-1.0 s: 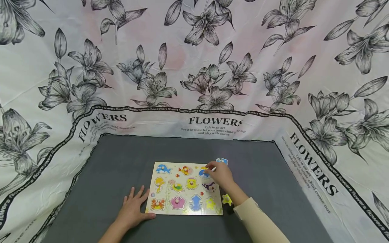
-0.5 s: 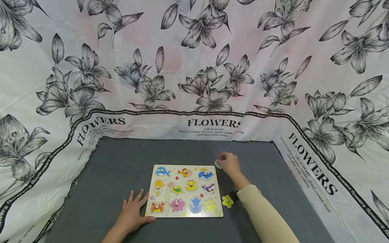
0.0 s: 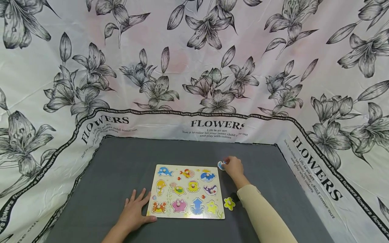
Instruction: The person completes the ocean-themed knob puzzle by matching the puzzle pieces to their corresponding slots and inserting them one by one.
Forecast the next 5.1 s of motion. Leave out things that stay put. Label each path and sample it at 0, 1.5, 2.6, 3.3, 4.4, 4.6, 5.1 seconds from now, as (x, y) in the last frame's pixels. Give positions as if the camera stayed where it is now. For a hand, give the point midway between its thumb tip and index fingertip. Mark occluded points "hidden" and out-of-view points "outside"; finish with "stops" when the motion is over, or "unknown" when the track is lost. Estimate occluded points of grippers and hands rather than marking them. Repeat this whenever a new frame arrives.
blue squid puzzle piece: (222, 165) (200, 196) (196, 206) stops
right hand: (227, 163) (203, 191) (199, 203) (199, 204) (231, 200) (231, 202) (226, 202)

